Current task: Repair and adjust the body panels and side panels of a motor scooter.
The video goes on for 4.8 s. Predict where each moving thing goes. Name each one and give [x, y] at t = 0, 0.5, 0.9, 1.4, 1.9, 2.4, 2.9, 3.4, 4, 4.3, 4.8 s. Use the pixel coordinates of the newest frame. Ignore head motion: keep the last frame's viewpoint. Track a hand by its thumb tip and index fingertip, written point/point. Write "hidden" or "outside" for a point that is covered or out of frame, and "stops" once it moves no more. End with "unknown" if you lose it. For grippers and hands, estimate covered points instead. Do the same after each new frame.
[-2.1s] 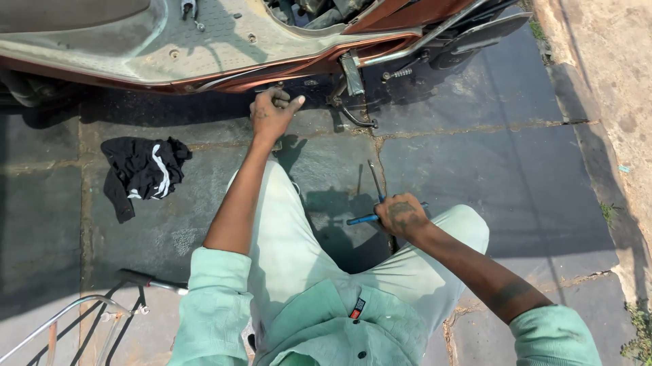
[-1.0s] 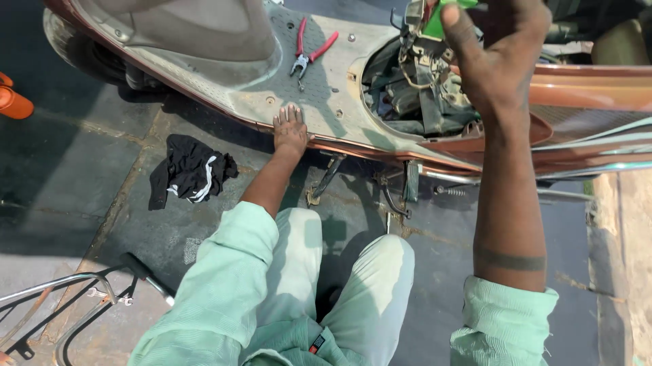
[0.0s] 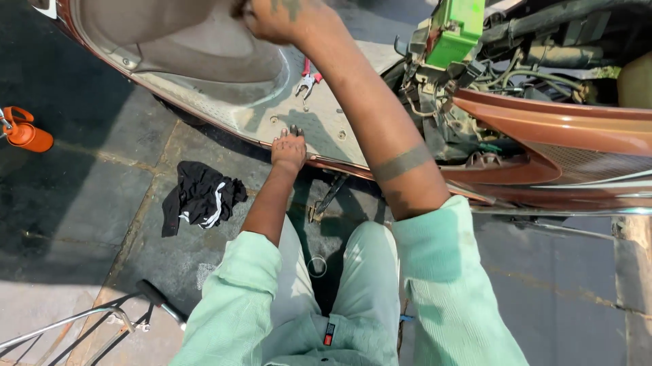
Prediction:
small metal bolt: [305, 107] [322, 118] [335, 125] [350, 134] [341, 130] [339, 135] hidden hidden hidden hidden hidden
left hand: [306, 153]/[300, 133] [312, 152]/[305, 144] [307, 145]/[303, 143] [306, 155]/[297, 142] [297, 145]/[296, 139] [298, 145]/[296, 142] [306, 149]/[300, 140] [317, 162]/[301, 147] stops
right hand: [250, 12]/[243, 6] [311, 131]/[309, 127] [324, 138]/[322, 132] [350, 132]/[349, 131] [344, 133]/[340, 127] [342, 133]/[342, 127] [340, 136]/[340, 132] [336, 130]/[344, 127] [333, 130]/[347, 131] [336, 130]/[346, 133] [337, 127]/[349, 137]

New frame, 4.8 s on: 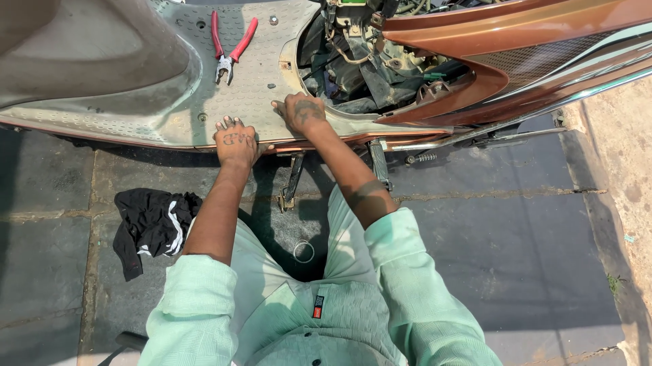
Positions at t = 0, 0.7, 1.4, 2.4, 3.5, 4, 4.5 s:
blue T-handle socket wrench: hidden [383, 248] hidden [310, 74] [277, 64] [272, 58] [267, 52]
left hand: [269, 146]/[245, 134] [277, 130]/[234, 111] [288, 120]/[277, 116] [290, 127]/[276, 107] [289, 119]/[278, 114] [286, 123]/[274, 111] [282, 115]/[272, 104]
right hand: [272, 102]/[288, 108] [381, 270]/[394, 264] [391, 278]/[403, 260] [311, 41]/[334, 44] [266, 37]/[267, 11] unknown

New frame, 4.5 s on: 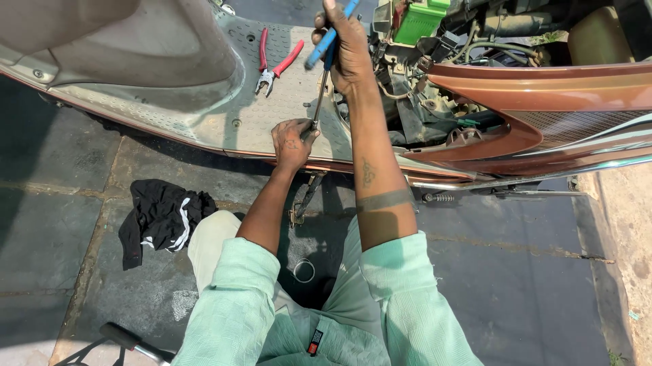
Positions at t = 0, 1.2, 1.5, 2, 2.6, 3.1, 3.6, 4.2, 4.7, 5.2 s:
blue T-handle socket wrench: [326, 71] [323, 81] [328, 97] [325, 101] [334, 84] [330, 89] [335, 81] [342, 73] [332, 83] [332, 76]
small metal bolt: [314, 127] [313, 130] [318, 130] [322, 128] stops
left hand: [318, 130]/[311, 119] [316, 136]/[310, 127] [320, 134]/[315, 128] [323, 136]/[320, 128] [326, 132]/[319, 121] [325, 133]/[320, 124] [325, 135]/[319, 124] [324, 131]/[317, 121] [328, 139]/[318, 119] [328, 142]/[317, 122]
right hand: [333, 5]/[325, 10] [320, 37]/[318, 32] [363, 18]/[351, 31] [301, 42]/[311, 26] [314, 16]/[313, 23] [315, 50]/[316, 17] unknown

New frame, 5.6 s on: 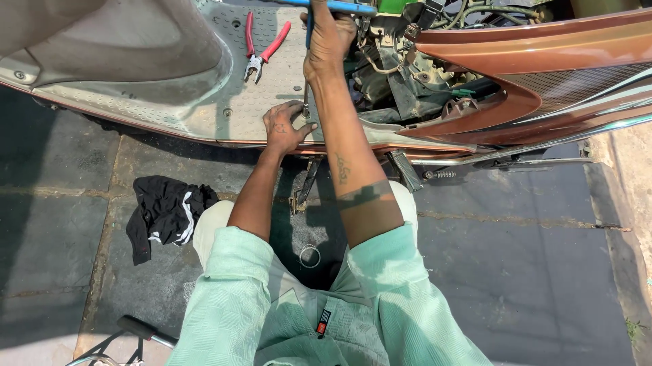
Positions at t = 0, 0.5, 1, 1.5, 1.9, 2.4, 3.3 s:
blue T-handle socket wrench: [308, 56] [303, 82] [317, 65] [314, 60] [322, 50] [323, 56] [310, 75]
right hand: outside [284, 20]/outside [296, 9]/[314, 11] outside outside outside outside/[316, 3]

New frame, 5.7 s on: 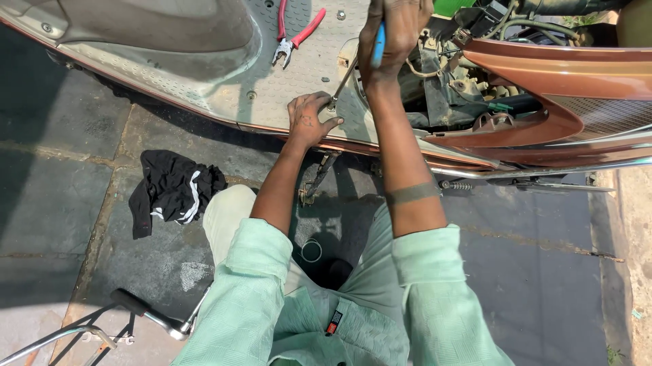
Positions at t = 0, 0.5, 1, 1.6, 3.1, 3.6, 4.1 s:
blue T-handle socket wrench: [352, 64] [356, 60] [359, 57] [354, 56] [365, 47] [372, 60] [366, 57]
small metal bolt: [331, 108] [333, 107] [334, 106] [354, 106] [336, 103] stops

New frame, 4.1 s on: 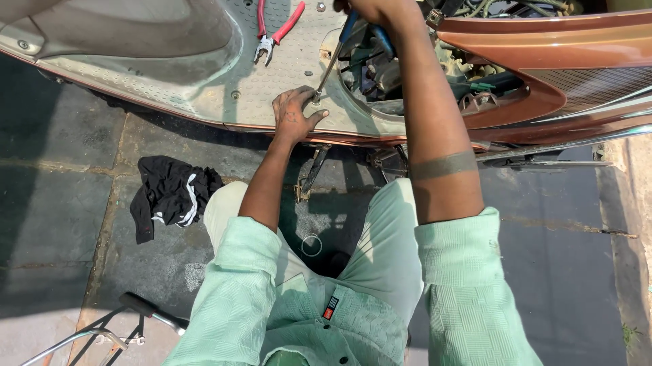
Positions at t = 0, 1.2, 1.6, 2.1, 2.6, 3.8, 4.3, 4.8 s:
blue T-handle socket wrench: [338, 49] [350, 56] [342, 46] [336, 40] [351, 43] [354, 41] [364, 44] [340, 38]
small metal bolt: [316, 100] [318, 103] [317, 101] [313, 97] [321, 98] [331, 96] [330, 96] [326, 91]
right hand: outside/[334, 7] outside/[369, 1] outside outside outside outside [360, 2]/outside outside

